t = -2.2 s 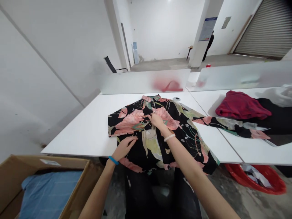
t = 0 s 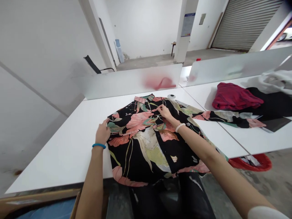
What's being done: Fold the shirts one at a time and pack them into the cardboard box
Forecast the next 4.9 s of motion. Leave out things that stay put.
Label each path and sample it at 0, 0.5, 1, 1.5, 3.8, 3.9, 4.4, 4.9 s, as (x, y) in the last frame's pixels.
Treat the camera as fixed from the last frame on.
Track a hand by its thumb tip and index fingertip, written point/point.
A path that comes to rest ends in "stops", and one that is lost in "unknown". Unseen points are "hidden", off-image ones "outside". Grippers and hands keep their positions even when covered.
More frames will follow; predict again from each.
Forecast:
black floral shirt: (151, 135) (150, 134) (150, 134) (154, 136) (156, 139) (153, 138) stops
left hand: (109, 127)/(109, 119) (117, 125)/(111, 119) (119, 123)/(112, 117) (170, 156)/(170, 143) (143, 134)/(142, 129) (128, 138)/(128, 133) (141, 137)/(139, 130) (142, 138)/(139, 130)
right hand: (157, 110)/(158, 109) (156, 110)/(153, 105) (225, 115)/(220, 111) (236, 129)/(235, 128) (166, 93)/(166, 92) (143, 110)/(146, 106) (176, 119)/(177, 114) (181, 119)/(181, 113)

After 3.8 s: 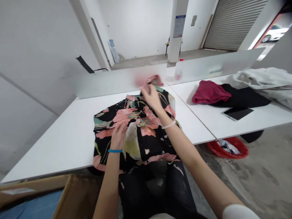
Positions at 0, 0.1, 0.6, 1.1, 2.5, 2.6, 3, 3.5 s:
left hand: (125, 125)/(126, 121) (112, 129)/(114, 125) (127, 130)/(126, 124) (128, 131)/(127, 125) (128, 132)/(127, 125) (129, 133)/(127, 125) (130, 132)/(128, 124) (88, 176)/(81, 177)
right hand: (143, 89)/(146, 89) (125, 104)/(129, 101) (159, 113)/(161, 109) (164, 113)/(165, 108) (129, 108)/(131, 109) (129, 108)/(130, 108) (128, 113)/(128, 109) (178, 134)/(176, 140)

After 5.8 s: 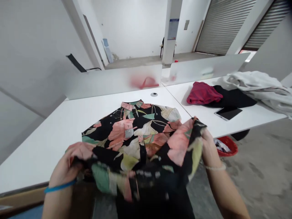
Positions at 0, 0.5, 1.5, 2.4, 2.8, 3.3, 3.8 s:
black floral shirt: (136, 139) (133, 126) (133, 133) (133, 136) (132, 137) (131, 137) (145, 137)

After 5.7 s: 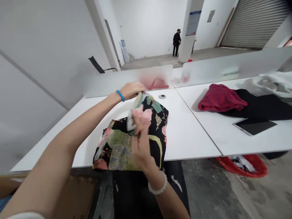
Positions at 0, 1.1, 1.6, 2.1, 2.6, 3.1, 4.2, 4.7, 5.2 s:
black floral shirt: (139, 134) (114, 143) (118, 143) (119, 148) (118, 156) (65, 164) outside outside hidden
left hand: (142, 95)/(144, 96) (124, 125)/(124, 119) (118, 129)/(118, 123) (120, 130)/(118, 125) (119, 133)/(118, 131) (92, 127)/(94, 124) outside (38, 208)/(46, 195) unknown

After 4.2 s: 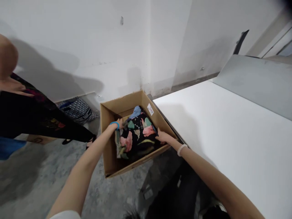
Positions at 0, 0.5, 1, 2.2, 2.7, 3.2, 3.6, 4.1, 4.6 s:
black floral shirt: (136, 135) (140, 137) hidden (141, 131) (147, 137) (147, 137) hidden hidden hidden
left hand: (126, 121)/(125, 119) (144, 125)/(148, 122) unknown
right hand: (154, 134)/(154, 129) (159, 137)/(156, 136) (160, 139)/(158, 141) (160, 140)/(156, 141) (172, 159)/(167, 152) outside unknown

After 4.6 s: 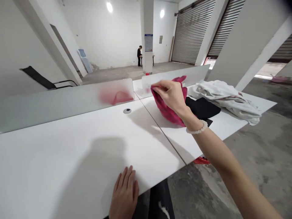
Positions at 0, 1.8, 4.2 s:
red plaid shirt: (170, 103) (99, 148) (112, 177)
left hand: (135, 182)/(136, 170) outside/(86, 212) (77, 207)/(81, 188)
right hand: (155, 88)/(155, 89) (94, 144)/(97, 134) (109, 158)/(110, 150)

